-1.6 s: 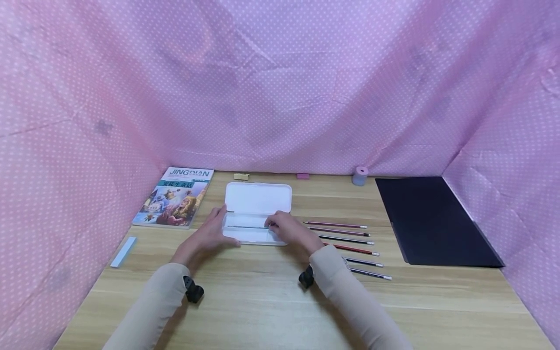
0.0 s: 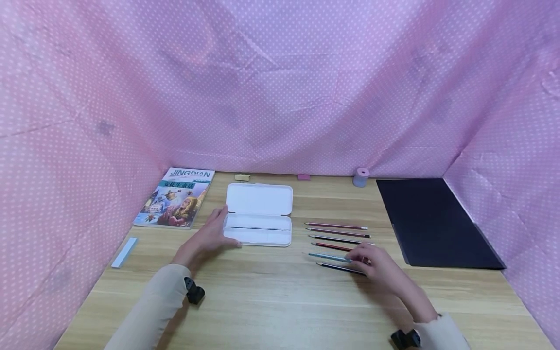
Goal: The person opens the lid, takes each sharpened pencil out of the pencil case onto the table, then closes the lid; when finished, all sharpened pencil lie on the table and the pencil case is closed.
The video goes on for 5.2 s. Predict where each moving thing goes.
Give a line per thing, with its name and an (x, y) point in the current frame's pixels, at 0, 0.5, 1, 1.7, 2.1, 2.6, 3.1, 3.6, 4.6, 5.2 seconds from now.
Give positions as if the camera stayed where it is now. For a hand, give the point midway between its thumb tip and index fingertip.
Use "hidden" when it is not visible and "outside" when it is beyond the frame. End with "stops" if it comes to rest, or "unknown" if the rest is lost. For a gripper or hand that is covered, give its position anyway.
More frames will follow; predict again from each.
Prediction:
teal pencil: (339, 259) (355, 281) stops
dark navy striped pencil: (256, 228) (256, 228) (256, 228) (256, 228) (256, 228) (256, 228) (259, 229) (267, 227) (339, 278) (354, 296)
right hand: (349, 264) (369, 288) (367, 290) (353, 271) (294, 236) (267, 231) (268, 231) (280, 229) (359, 283) (373, 304)

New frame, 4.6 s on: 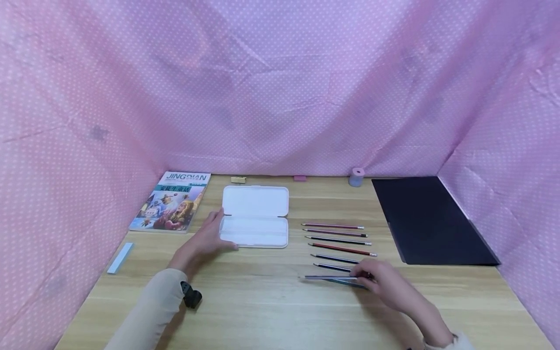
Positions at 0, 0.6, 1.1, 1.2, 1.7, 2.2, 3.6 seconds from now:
dark navy striped pencil: (334, 278) (350, 295) (352, 298) stops
right hand: (354, 282) (369, 302) (370, 306) (370, 307) (372, 307) (346, 253) (278, 222)

